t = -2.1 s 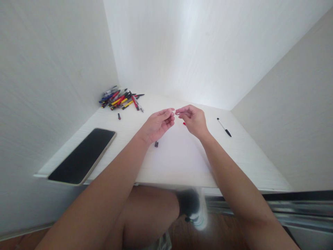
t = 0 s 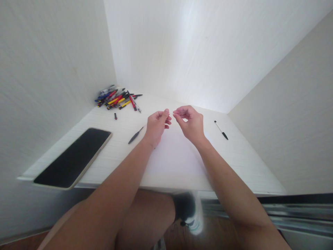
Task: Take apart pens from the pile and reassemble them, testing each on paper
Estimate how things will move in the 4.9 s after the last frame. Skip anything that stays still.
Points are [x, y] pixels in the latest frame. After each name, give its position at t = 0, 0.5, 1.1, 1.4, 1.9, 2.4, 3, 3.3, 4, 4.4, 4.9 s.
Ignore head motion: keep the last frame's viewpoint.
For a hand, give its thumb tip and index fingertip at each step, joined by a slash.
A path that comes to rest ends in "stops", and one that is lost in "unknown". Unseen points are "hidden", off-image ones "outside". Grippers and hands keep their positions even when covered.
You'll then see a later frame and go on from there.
red pen barrel: [184, 128] [184, 128] [184, 128] [187, 130] [182, 119] [181, 112] [183, 110] [184, 107] [188, 107] stops
small white pen clicker piece: [171, 114] [174, 114] [177, 117] [176, 117] [174, 116] [173, 113] stops
left hand: [170, 108]/[169, 117] [175, 112]/[174, 117] [178, 117]/[179, 121] [177, 117]/[177, 119] [174, 116]/[175, 118] [173, 113]/[174, 116] stops
right hand: [175, 115]/[177, 113] [178, 112]/[181, 110] [180, 115]/[181, 111] [185, 124]/[185, 123] [183, 120]/[180, 122] [181, 112]/[178, 113] [182, 111]/[180, 110] [184, 110]/[181, 108] [185, 110]/[181, 108] [187, 109]/[181, 107] [188, 106]/[194, 96]

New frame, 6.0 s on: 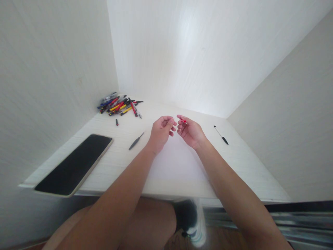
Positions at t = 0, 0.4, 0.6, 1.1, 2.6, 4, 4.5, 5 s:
red pen barrel: [184, 122] [181, 122] [180, 123] [176, 127] [175, 125] [159, 117] [141, 125] [136, 122]
black pen grip with refill: [136, 142] [136, 142] [136, 142] [136, 142] [136, 142] [136, 142] [136, 142] [151, 131]
small white pen clicker piece: [174, 119] [179, 119] [181, 120] hidden hidden hidden hidden hidden
left hand: [174, 119]/[174, 120] [178, 121]/[179, 120] [179, 123]/[181, 121] [178, 121]/[178, 123] [175, 124]/[174, 123] [160, 114]/[161, 105] [143, 119]/[142, 113] [137, 115]/[136, 108]
right hand: [179, 117]/[180, 117] [174, 122]/[171, 122] [173, 123]/[173, 122] [170, 123]/[177, 132] [178, 122]/[176, 124] [172, 127]/[170, 125] [163, 131]/[163, 129] [138, 138]/[135, 137]

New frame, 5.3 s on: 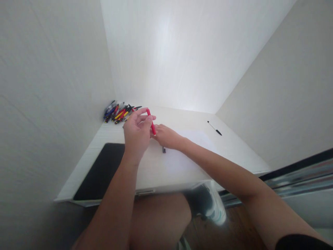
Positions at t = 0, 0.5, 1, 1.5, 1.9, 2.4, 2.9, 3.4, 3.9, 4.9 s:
red pen barrel: [151, 122] [167, 134] [172, 131] [172, 130] [173, 129] [170, 129] [170, 128] [171, 127] [172, 128] [169, 128]
black pen grip with refill: [166, 126] [177, 114] [180, 111] [181, 112] [178, 112] [171, 116] [172, 117] [174, 117] [176, 116] [176, 119]
left hand: [153, 116]/[150, 110] [169, 130]/[168, 126] [173, 131]/[174, 127] [173, 130]/[174, 127] [173, 130]/[174, 126] [171, 129]/[172, 129] [171, 129]/[172, 127] stops
right hand: [153, 135]/[148, 137] [176, 116]/[176, 112] [179, 114]/[181, 107] [180, 114]/[181, 108] [177, 116]/[178, 109] [172, 123]/[169, 117] [173, 118]/[171, 116] [173, 118]/[173, 119] [173, 118]/[173, 117] [177, 113]/[174, 117]

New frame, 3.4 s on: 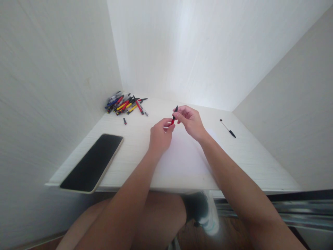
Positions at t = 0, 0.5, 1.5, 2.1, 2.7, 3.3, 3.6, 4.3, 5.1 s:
red pen barrel: [172, 123] [173, 124] [170, 124] [162, 119] [156, 117] [149, 118] [149, 116] [150, 115] [152, 110]
black pen grip with refill: [175, 112] [178, 111] [178, 114] [176, 113] [173, 117] [165, 120] stops
left hand: [173, 125]/[175, 122] [174, 125]/[176, 122] [173, 123]/[174, 121] [162, 111]/[160, 114] [157, 112]/[153, 113] [153, 110]/[155, 117] [155, 113]/[155, 116] [158, 113]/[157, 116] [160, 110]/[160, 111]
right hand: [174, 113]/[174, 114] [174, 113]/[176, 112] [179, 108]/[176, 111] [178, 108]/[179, 112] [176, 111]/[178, 124] [167, 121]/[172, 126] [165, 124]/[171, 129] [165, 124]/[170, 130] [165, 120]/[171, 134]

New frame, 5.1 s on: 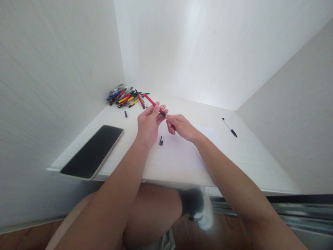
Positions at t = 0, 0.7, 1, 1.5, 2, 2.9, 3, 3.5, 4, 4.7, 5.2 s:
red pen barrel: [153, 103] [151, 103] [152, 100] [147, 103] [144, 105] [157, 108] [161, 108] [176, 117] stops
black pen grip with refill: [165, 115] [164, 115] [165, 114] [158, 117] [154, 118] [162, 124] [163, 126] hidden hidden hidden hidden
black pen cap with clip: [161, 141] [161, 141] [161, 141] [161, 141] [159, 140] [176, 112] [178, 108] [182, 107] [181, 109] [182, 110] [180, 107]
left hand: [161, 103]/[160, 105] [161, 101]/[164, 109] [162, 98]/[165, 108] [154, 98]/[158, 104] [150, 102]/[153, 104] [160, 110]/[165, 110] [165, 113]/[170, 112] [176, 119]/[179, 121] [173, 118]/[176, 123] [174, 120]/[177, 125] [178, 122]/[180, 125]
right hand: [166, 114]/[171, 129] [165, 115]/[171, 128] [167, 113]/[174, 126] [160, 131]/[167, 135] [160, 142]/[157, 142] [176, 111]/[175, 109] [178, 108]/[178, 106] [184, 102]/[185, 111] [182, 105]/[182, 110] [182, 105]/[181, 106] [181, 103]/[176, 106]

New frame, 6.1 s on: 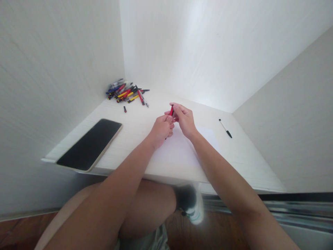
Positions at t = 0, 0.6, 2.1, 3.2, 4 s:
red pen barrel: [171, 113] [174, 116] [200, 109] [188, 115] [195, 117]
black pen grip with refill: [166, 136] [169, 134] [188, 122] [176, 112] [178, 119]
black pen cap with clip: [172, 106] [176, 105] [207, 101] [200, 117] [203, 116]
left hand: [172, 116]/[174, 120] [177, 115]/[177, 121] [170, 117]/[172, 122] [188, 156]/[187, 144] [193, 148]/[189, 143]
right hand: [174, 105]/[168, 105] [171, 106]/[166, 115] [217, 93]/[200, 110] [188, 108]/[181, 113] [178, 116]/[177, 119]

